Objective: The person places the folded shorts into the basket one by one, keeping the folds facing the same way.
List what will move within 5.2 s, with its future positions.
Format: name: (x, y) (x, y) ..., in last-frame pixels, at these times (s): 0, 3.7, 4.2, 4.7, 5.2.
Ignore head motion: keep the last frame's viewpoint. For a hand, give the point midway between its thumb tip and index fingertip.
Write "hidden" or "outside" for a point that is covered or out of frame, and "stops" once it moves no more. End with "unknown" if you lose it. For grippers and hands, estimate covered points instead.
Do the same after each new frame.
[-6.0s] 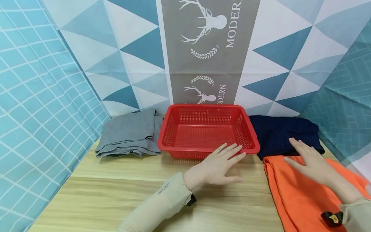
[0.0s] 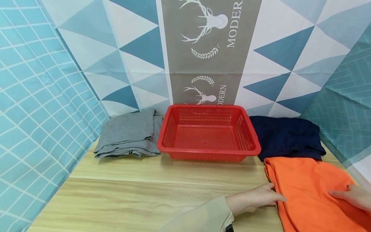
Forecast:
folded orange shorts: (316, 195) (315, 190) (317, 182) (313, 171) (308, 161)
left hand: (280, 196) (292, 184) (290, 172) (282, 158) (278, 150)

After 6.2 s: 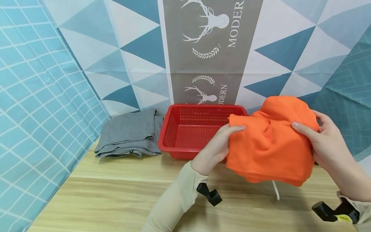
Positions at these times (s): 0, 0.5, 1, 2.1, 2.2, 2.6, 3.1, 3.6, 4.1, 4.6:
folded orange shorts: (272, 142) (254, 135) (242, 131) (227, 107) (225, 105) (220, 98) (215, 113) (213, 122) (211, 126) (211, 127)
left hand: (245, 125) (225, 117) (213, 111) (202, 89) (200, 87) (195, 84) (191, 97) (190, 106) (189, 112) (188, 113)
right hand: (299, 116) (279, 110) (267, 105) (252, 81) (250, 79) (245, 74) (235, 92) (234, 105) (234, 111) (233, 112)

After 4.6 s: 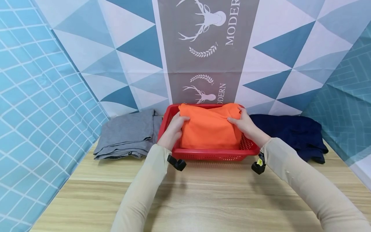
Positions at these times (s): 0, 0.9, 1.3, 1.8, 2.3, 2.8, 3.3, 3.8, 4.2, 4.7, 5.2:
left hand: (186, 113) (183, 114) (181, 114) (181, 121) (181, 129) (181, 126) (190, 139) (189, 139) (184, 136) (195, 131) (207, 122)
right hand: (232, 111) (228, 114) (229, 114) (229, 122) (226, 129) (224, 131) (219, 139) (223, 143) (228, 136) (235, 127) (253, 122)

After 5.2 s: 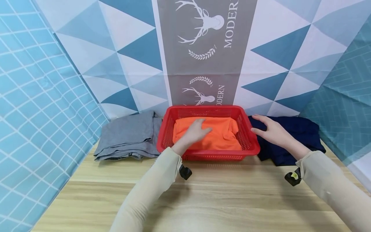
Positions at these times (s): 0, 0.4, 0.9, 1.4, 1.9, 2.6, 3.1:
left hand: (206, 123) (225, 129) (245, 135) (263, 146) (278, 160) (272, 169) (266, 165)
right hand: (251, 123) (264, 125) (276, 130) (287, 134) (295, 135) (307, 138) (311, 140)

